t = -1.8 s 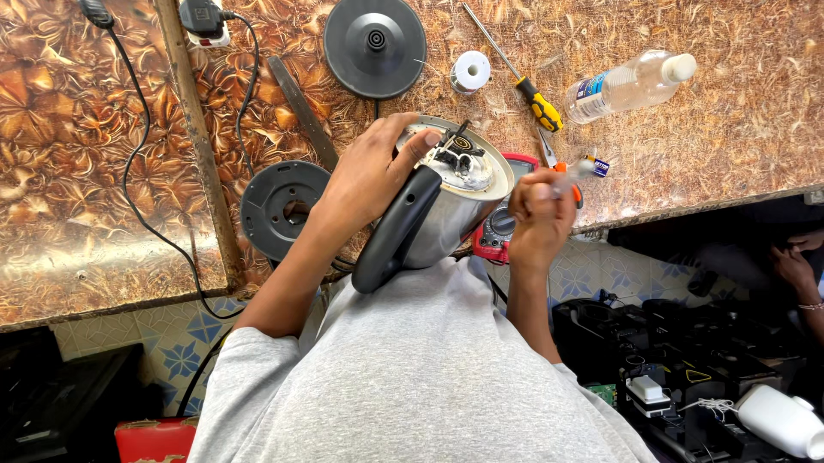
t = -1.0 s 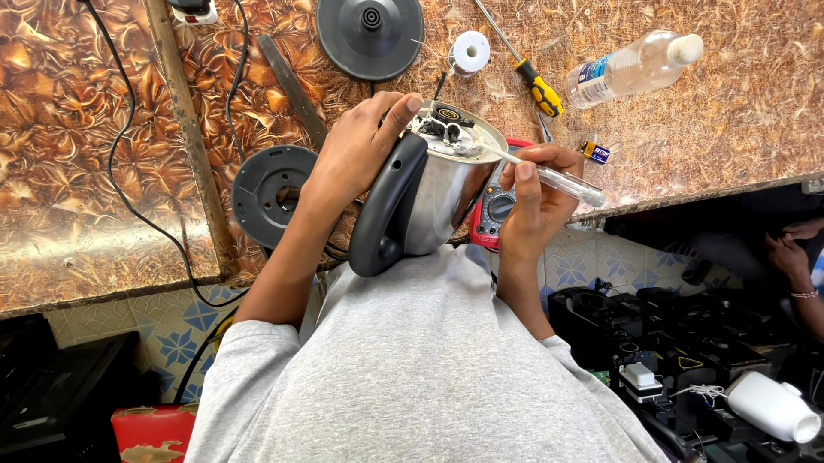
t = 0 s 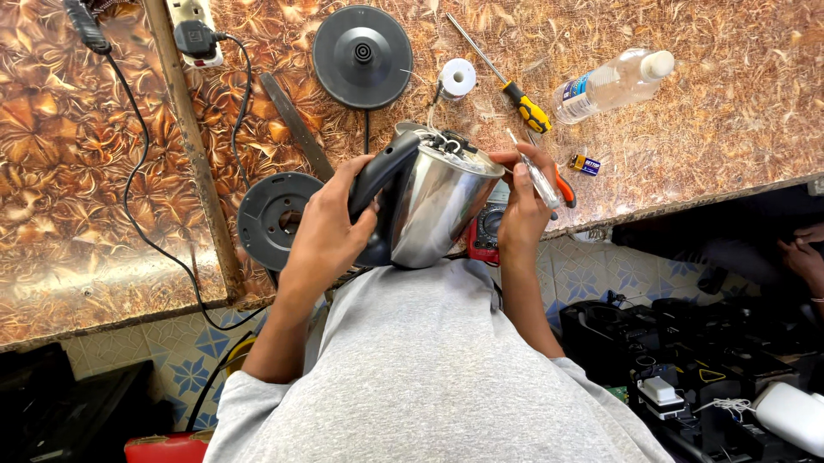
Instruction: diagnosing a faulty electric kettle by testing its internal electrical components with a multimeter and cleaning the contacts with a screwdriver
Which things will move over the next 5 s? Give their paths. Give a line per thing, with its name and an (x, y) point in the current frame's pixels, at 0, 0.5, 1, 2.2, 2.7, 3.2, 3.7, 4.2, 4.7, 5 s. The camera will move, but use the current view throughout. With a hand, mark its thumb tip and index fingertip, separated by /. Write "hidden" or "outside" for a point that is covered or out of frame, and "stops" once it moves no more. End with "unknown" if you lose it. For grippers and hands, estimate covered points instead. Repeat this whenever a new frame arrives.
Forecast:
stainless steel electric kettle: (431, 199) (449, 192) (394, 206) (419, 209) (424, 204) (429, 203) (429, 206) (435, 208) (442, 211) (451, 213)
clear-handled tester screwdriver: (534, 174) (561, 179) (498, 255) (523, 192) (513, 197) (542, 186) (539, 178) (550, 186) (541, 209) (538, 208)
left hand: (378, 205)/(376, 152) (357, 185)/(365, 133) (412, 123)/(444, 86) (361, 129)/(412, 108) (388, 146)/(420, 122) (396, 147)/(428, 119) (401, 148)/(432, 121) (411, 157)/(440, 124) (431, 157)/(452, 125) (448, 161)/(463, 129)
right hand: (521, 163)/(522, 145) (553, 173)/(552, 145) (469, 269)/(494, 237) (508, 176)/(505, 156) (499, 184)/(494, 162) (534, 176)/(526, 171) (530, 169)/(522, 166) (535, 177)/(527, 173) (515, 192)/(523, 189) (513, 193)/(524, 190)

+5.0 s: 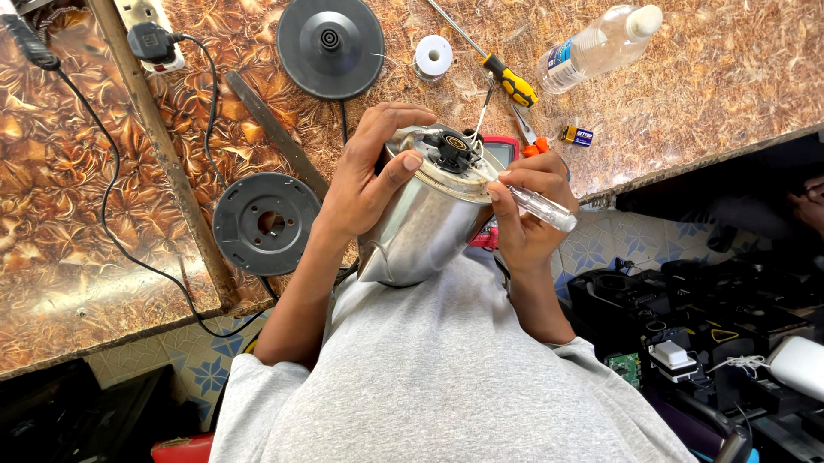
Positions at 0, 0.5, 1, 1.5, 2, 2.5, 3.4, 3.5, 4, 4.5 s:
stainless steel electric kettle: (429, 210) (429, 206) (430, 204) (426, 206) (429, 207) (431, 208) (440, 209) (444, 210) (473, 207) (489, 204)
clear-handled tester screwdriver: (521, 195) (547, 151) (521, 139) (511, 139) (554, 181) (527, 205) (544, 201) (551, 210) (555, 237) (556, 235)
left hand: (418, 156)/(434, 117) (414, 149)/(433, 111) (408, 151)/(429, 112) (407, 152)/(426, 112) (416, 153)/(432, 112) (414, 154)/(434, 121) (429, 158)/(440, 119) (440, 166)/(446, 120) (482, 171)/(479, 98) (493, 173)/(490, 100)
right hand: (493, 182)/(505, 176) (539, 136)/(532, 138) (523, 131)/(508, 131) (515, 132)/(502, 129) (541, 178)/(535, 167) (498, 196)/(504, 182) (513, 184)/(529, 180) (521, 195)/(533, 193) (540, 227)/(548, 222) (539, 221)/(549, 217)

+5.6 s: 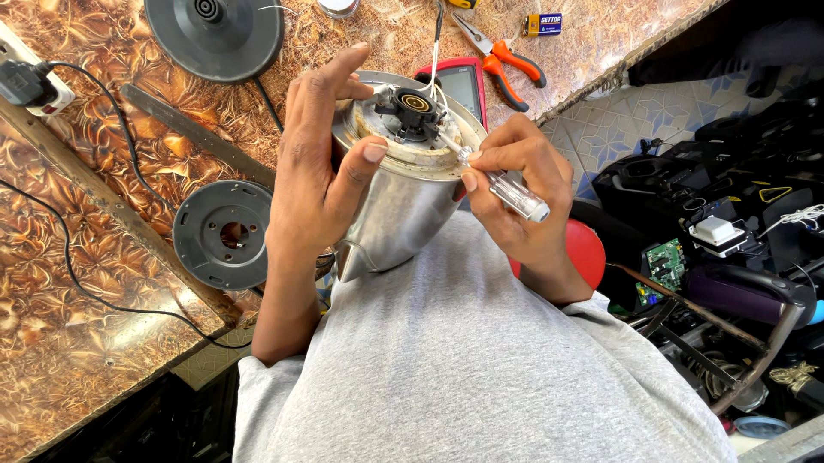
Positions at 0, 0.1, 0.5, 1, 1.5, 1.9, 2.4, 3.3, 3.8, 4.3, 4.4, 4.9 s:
stainless steel electric kettle: (403, 179) (405, 181) (403, 183) (398, 183) (398, 184) (394, 184) (392, 185) (398, 186) (399, 186) (387, 181) stops
clear-handled tester screwdriver: (497, 183) (499, 184) (499, 182) (510, 184) (497, 185) (498, 181) (500, 181) (497, 193) (496, 194) (522, 185) (502, 185) (489, 188)
left hand: (374, 147)/(362, 52) (379, 149)/(367, 54) (372, 146)/(366, 58) (360, 145)/(362, 62) (369, 147)/(367, 69) (362, 144)/(362, 68) (371, 148)/(364, 71) (383, 153)/(374, 76) (383, 159)/(377, 80) (356, 153)/(359, 76) stops
right hand: (468, 170)/(479, 162) (470, 172)/(480, 164) (469, 171)/(480, 163) (489, 175)/(500, 167) (472, 174)/(483, 169) (473, 170)/(483, 163) (474, 172)/(485, 162) (471, 183)/(477, 172) (469, 188)/(475, 177) (501, 182)/(510, 168) (479, 187)/(486, 169) (462, 182)/(467, 169)

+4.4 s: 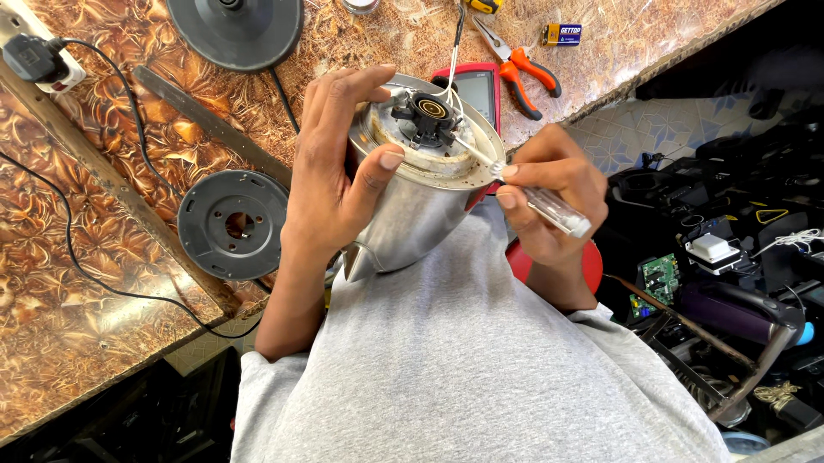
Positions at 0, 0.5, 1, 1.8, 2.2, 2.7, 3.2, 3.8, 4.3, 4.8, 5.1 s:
stainless steel electric kettle: (416, 180) (415, 180) (415, 181) (414, 182) (398, 175) (303, 135) (358, 143) (349, 136) (379, 131) (373, 130) (369, 133)
clear-handled tester screwdriver: (528, 192) (515, 193) (513, 190) (509, 200) (623, 226) (493, 56) (473, 47) stops
black multimeter probe: hidden hidden hidden hidden hidden hidden hidden hidden hidden (240, 297) (213, 292)
left hand: (389, 153)/(392, 77) (389, 153)/(391, 74) (391, 148)/(391, 74) (397, 154)/(395, 76) (350, 152)/(354, 65) (272, 209)/(220, 183) (375, 238)/(308, 222) (364, 237)/(266, 191) (219, 339)/(244, 280) (238, 303)/(225, 305) (225, 298)/(222, 302)
right hand: (506, 191)/(512, 174) (488, 186)/(493, 173) (483, 183)/(490, 171) (480, 187)/(480, 181) (637, 221)/(615, 208) (496, 78)/(500, 35) (438, 86)/(437, 51) (411, 189)/(420, 84) (419, 172)/(409, 101) (411, 177)/(400, 119) (406, 187)/(399, 126)

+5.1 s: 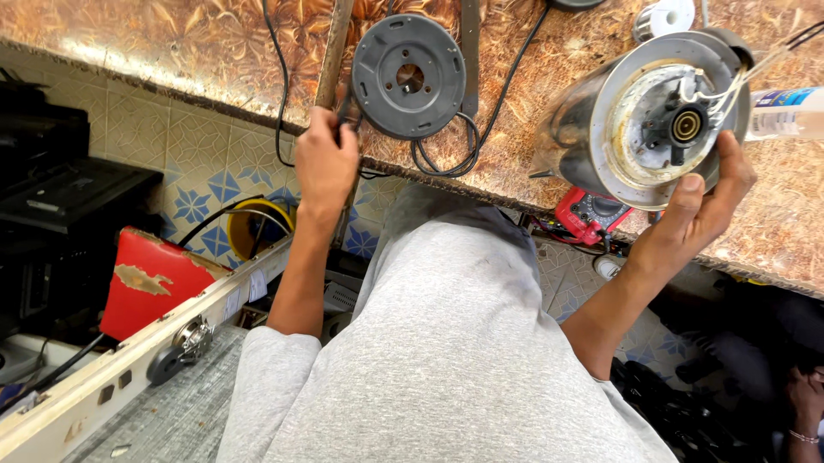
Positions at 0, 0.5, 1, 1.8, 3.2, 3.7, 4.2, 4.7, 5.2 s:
stainless steel electric kettle: (650, 122) (637, 133) (645, 140) stops
black multimeter probe: (344, 113) (449, 178) (707, 224) (736, 210) (666, 172) (636, 145) (637, 153) (599, 126) (614, 130)
red multimeter probe: hidden hidden hidden hidden hidden outside outside outside (717, 245)
left hand: (344, 127)/(338, 127) (460, 211)/(446, 221) (681, 252)/(635, 240) (704, 246)/(659, 234) (652, 189)/(672, 173) (631, 182)/(658, 160) (630, 176)/(641, 185) (608, 166)/(615, 168) (621, 171)/(624, 177)
right hand: (700, 176)/(727, 135) (710, 191)/(727, 144) (719, 265)/(694, 260) (533, 250)/(536, 255) outside (668, 278)/(630, 261) (661, 262)/(615, 256) (671, 225)/(729, 181) (618, 222)/(621, 209)

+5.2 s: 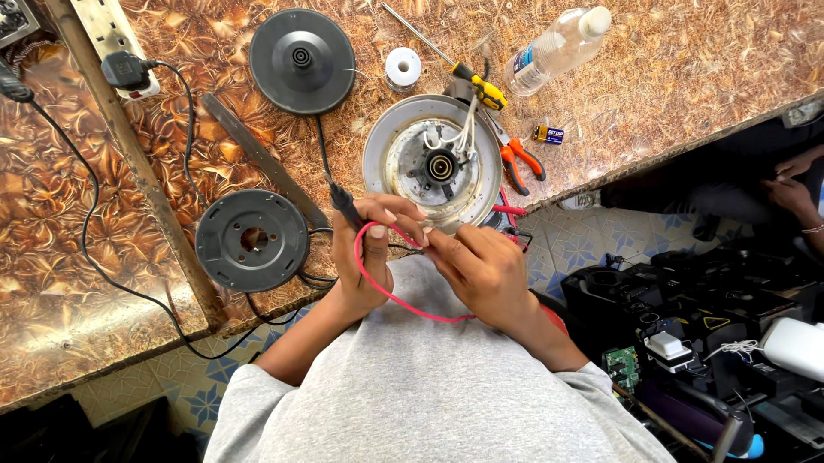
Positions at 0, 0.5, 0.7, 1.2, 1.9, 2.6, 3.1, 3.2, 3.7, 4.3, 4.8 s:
black multimeter probe: (344, 205) (369, 223) (367, 226) (409, 216) (357, 217) (349, 179) (357, 173) (354, 175) (364, 176) stops
red multimeter probe: (510, 210) (547, 213) (592, 189) (574, 225) (518, 224) (526, 205) (499, 189) (494, 190) stops
left hand: (373, 229)/(388, 224) (377, 237)/(395, 231) (375, 238)/(395, 232) (397, 247)/(418, 192) (354, 260)/(380, 248) (330, 197)/(363, 171) (335, 189)/(365, 173) (334, 192)/(362, 176) (343, 193)/(371, 181) (348, 188)/(377, 177) (350, 187)/(379, 177)
right hand: (432, 243)/(424, 234) (520, 188)/(534, 200) (584, 155)/(591, 170) (584, 208)/(512, 162) (503, 192)/(466, 186) (492, 167)/(481, 146) (462, 157)/(471, 150) (457, 161)/(467, 158) (459, 166)/(463, 166) stops

